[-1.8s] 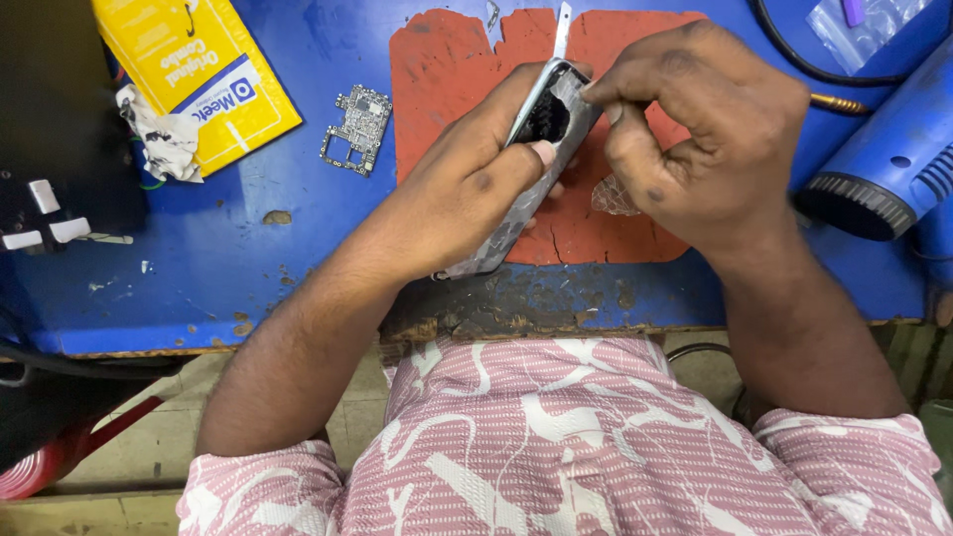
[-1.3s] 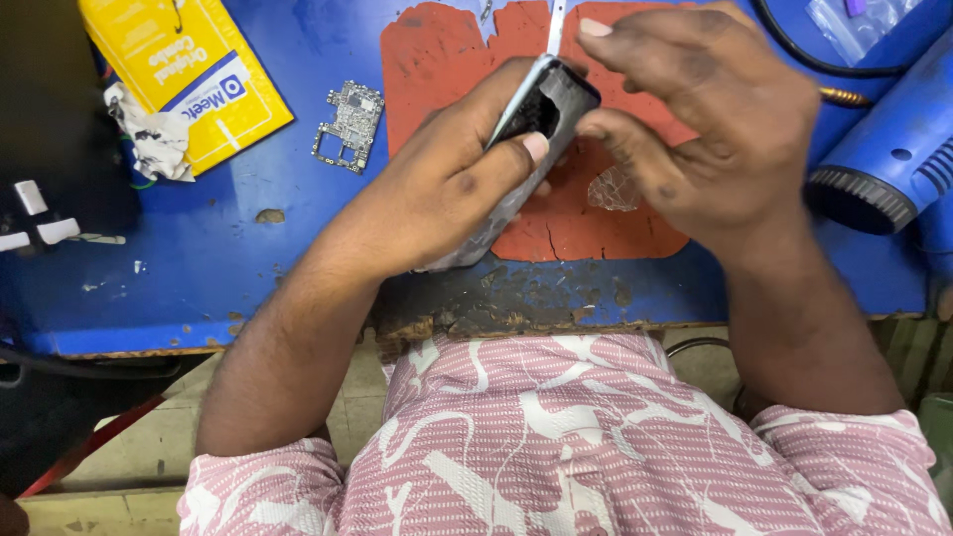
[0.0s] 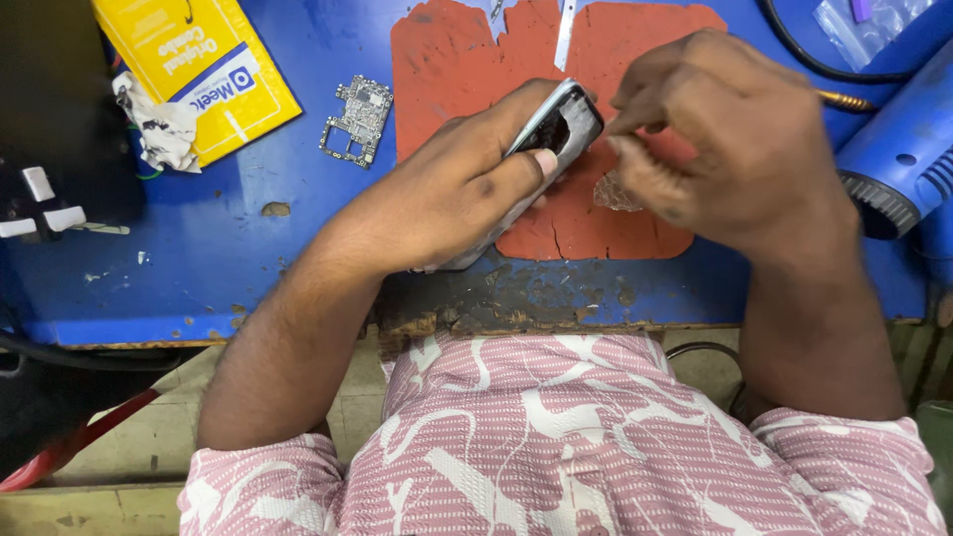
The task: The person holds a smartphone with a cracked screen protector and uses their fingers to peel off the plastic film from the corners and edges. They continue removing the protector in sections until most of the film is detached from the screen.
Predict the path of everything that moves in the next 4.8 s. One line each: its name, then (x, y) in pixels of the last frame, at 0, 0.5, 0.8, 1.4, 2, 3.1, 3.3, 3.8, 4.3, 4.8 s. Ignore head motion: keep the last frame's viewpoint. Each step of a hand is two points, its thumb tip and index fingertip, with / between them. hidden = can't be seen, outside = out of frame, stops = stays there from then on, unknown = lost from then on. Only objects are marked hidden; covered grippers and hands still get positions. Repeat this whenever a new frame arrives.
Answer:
smartphone with cracked screen protector: (518, 182) (509, 164) (507, 158) (514, 155) (526, 177) (506, 153) (513, 181) (513, 195) stops
left hand: (543, 163)/(574, 120) (532, 142)/(557, 110) (536, 134)/(558, 105) (540, 132)/(572, 85) (551, 160)/(587, 105) (522, 122)/(555, 77) (543, 151)/(581, 113) (548, 168)/(575, 136) (554, 172)/(570, 156) (549, 163)/(568, 148)
right hand: (612, 141)/(636, 127) (596, 173)/(622, 150) (633, 175)/(606, 159) (595, 145)/(613, 118) (602, 103)/(598, 69) (656, 139)/(614, 130) (632, 109)/(600, 98) (611, 132)/(606, 122) (612, 157)/(600, 140) (609, 144)/(607, 127)

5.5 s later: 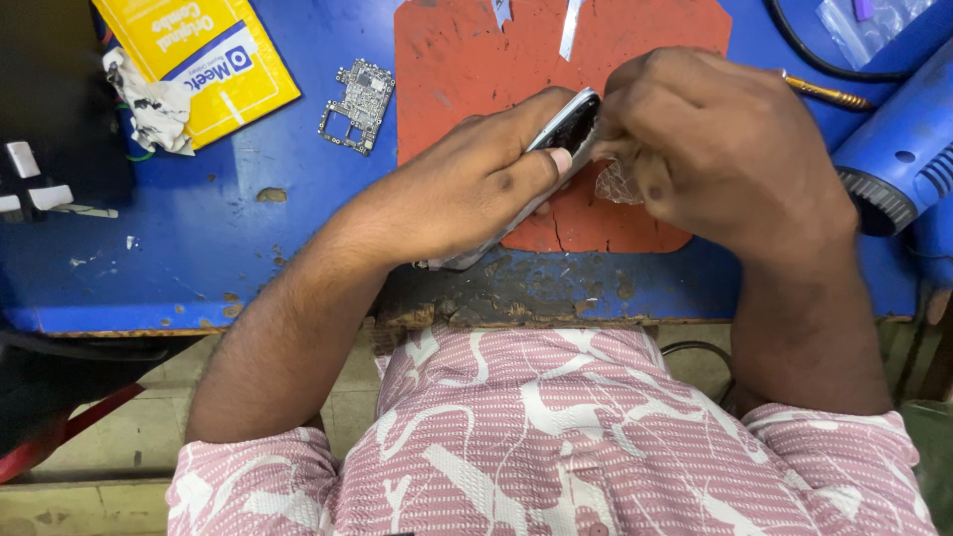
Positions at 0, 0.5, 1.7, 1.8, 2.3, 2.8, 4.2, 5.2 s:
smartphone with cracked screen protector: (521, 185) (517, 156) (533, 175) (532, 176) (529, 189) (525, 188) (522, 181) (517, 184)
left hand: (561, 158)/(585, 130) (548, 123)/(574, 108) (564, 150)/(598, 117) (566, 152)/(594, 123) (564, 162)/(583, 147) (566, 161)/(574, 148) (561, 149)/(571, 146) (561, 151)/(573, 139)
right hand: (633, 135)/(618, 123) (647, 185)/(624, 162) (607, 118)/(637, 96) (604, 123)/(630, 101) (623, 148)/(614, 122) (615, 145)/(620, 121) (608, 139)/(618, 119) (615, 125)/(612, 120)

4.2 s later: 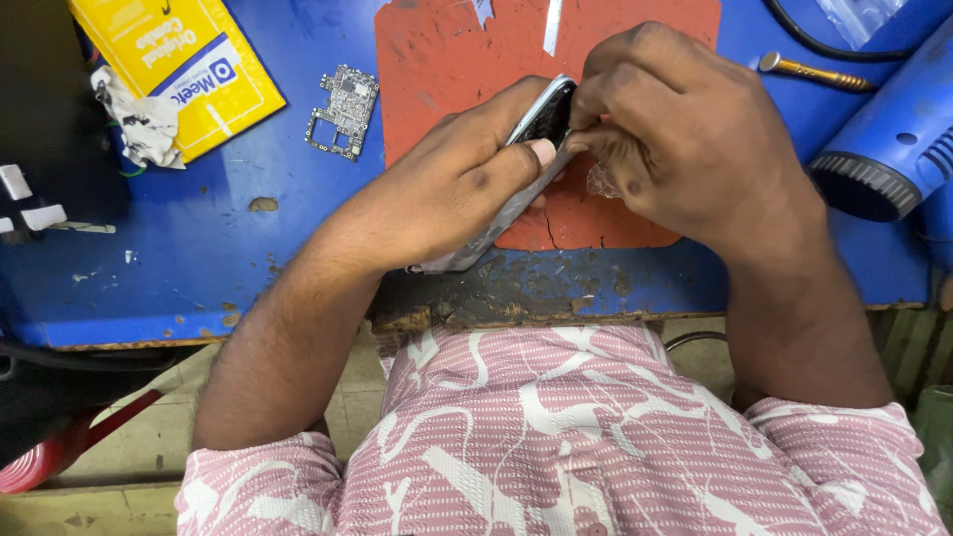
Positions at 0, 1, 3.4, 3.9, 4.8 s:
smartphone with cracked screen protector: (506, 182) (502, 185) hidden (454, 106) (506, 133)
right hand: (592, 136)/(600, 116) (598, 122)/(593, 117) (889, 311)/(887, 313) (842, 362)/(849, 358) (616, 37)/(598, 22)

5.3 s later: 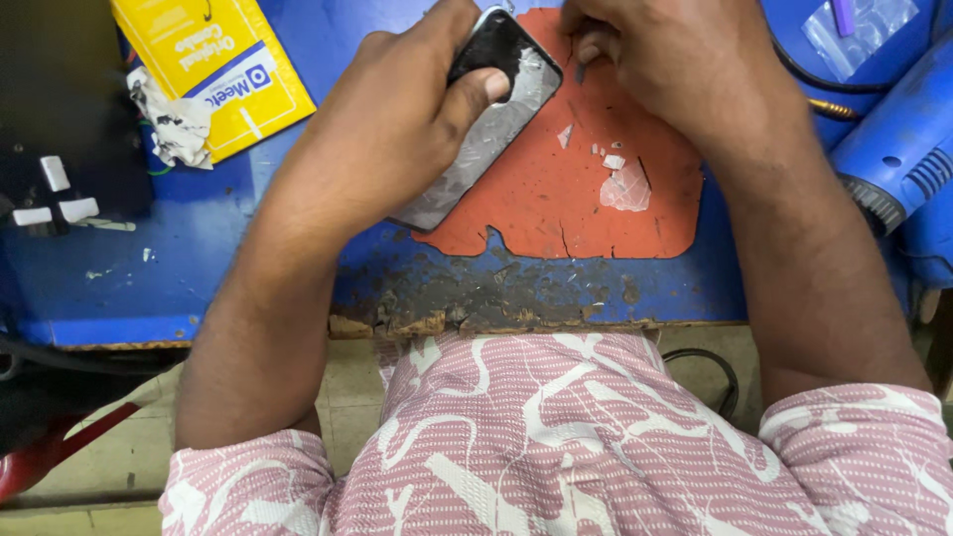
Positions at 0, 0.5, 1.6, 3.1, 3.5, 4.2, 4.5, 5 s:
smartphone with cracked screen protector: (476, 127) (534, 116) (544, 106) (549, 107) stops
thin metal blade: (581, 69) (611, 97) (594, 99) hidden hidden hidden hidden hidden
left hand: (504, 82)/(475, 49) (529, 105)/(515, 74) (534, 101)/(518, 71) (539, 98)/(525, 68) (543, 98)/(528, 65) (538, 101)/(525, 64) (539, 101)/(524, 64) (536, 100)/(526, 55)
right hand: (599, 44)/(587, 30) (641, 74)/(629, 78) (648, 83)/(610, 94) (645, 91)/(619, 93) (658, 90)/(622, 95) (644, 96)/(619, 94) (620, 107)/(622, 104) (626, 112)/(623, 106)

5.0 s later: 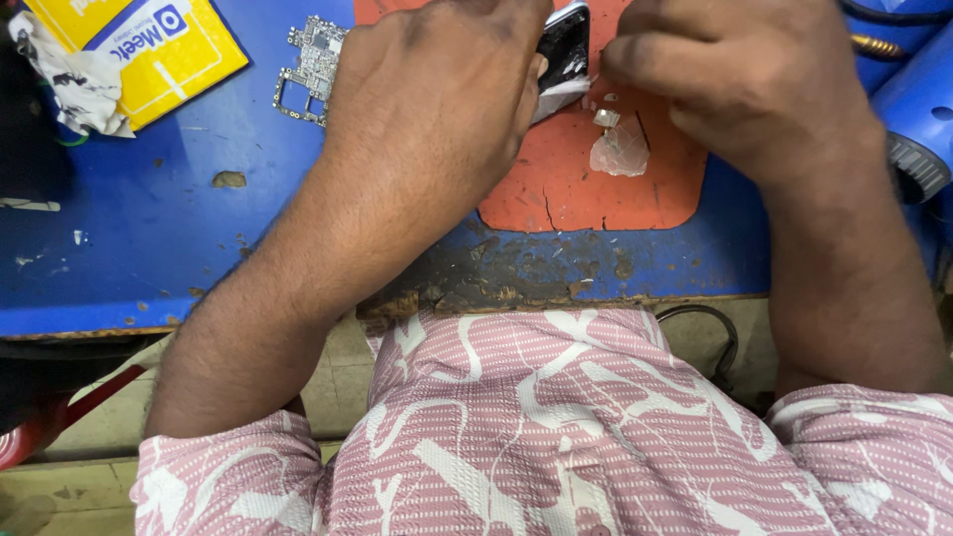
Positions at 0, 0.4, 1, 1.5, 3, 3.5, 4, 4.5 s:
smartphone with cracked screen protector: (552, 70) (553, 70) (553, 69) (553, 70) (560, 34) (558, 27) (563, 26) (536, 22)
thin metal blade: hidden hidden hidden hidden (649, 28) outside (696, 26) (742, 27)
left hand: (534, 65)/(522, 10) (535, 64)/(527, 5) (535, 62)/(532, 4) (537, 64)/(532, 4) outside outside outside outside/(466, 15)
right hand: (637, 79)/(634, 72) (632, 69)/(633, 65) (640, 61)/(631, 59) (639, 53)/(623, 52) (658, 39)/(678, 29) (655, 33)/outside (642, 39)/outside (680, 20)/outside

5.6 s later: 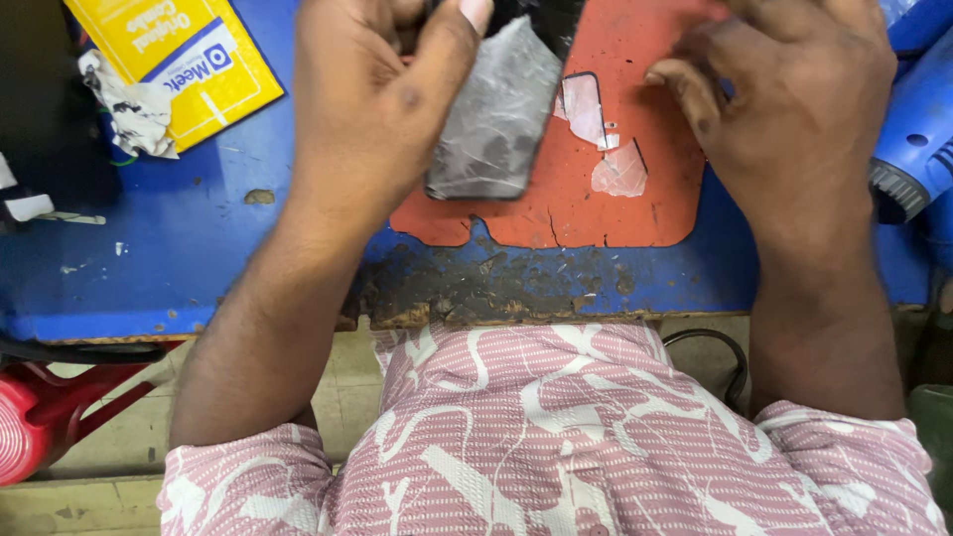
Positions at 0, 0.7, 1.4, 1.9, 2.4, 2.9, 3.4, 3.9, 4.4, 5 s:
smartphone with cracked screen protector: (499, 77) (572, 137) (607, 158) (648, 156) (649, 181) (667, 154) (666, 173) (657, 162) (647, 152) (620, 83)
left hand: (477, 6)/(449, 57) (573, 68)/(538, 32) (519, 56)/(516, 57) (539, 90)/(517, 78) (567, 120)/(565, 101) (518, 87)/(531, 79) (583, 130)/(579, 108) (532, 95)/(526, 80) (565, 72)/(545, 69) (541, 71)/outside
right hand: (667, 79)/(692, 53) (590, 166)/(593, 75) (612, 177)/(597, 96) (660, 172)/(639, 93) (653, 195)/(620, 120) (686, 171)/(657, 93) (671, 193)/(638, 116) (667, 182)/(636, 113) (661, 176)/(639, 107) (625, 103)/(659, 64)

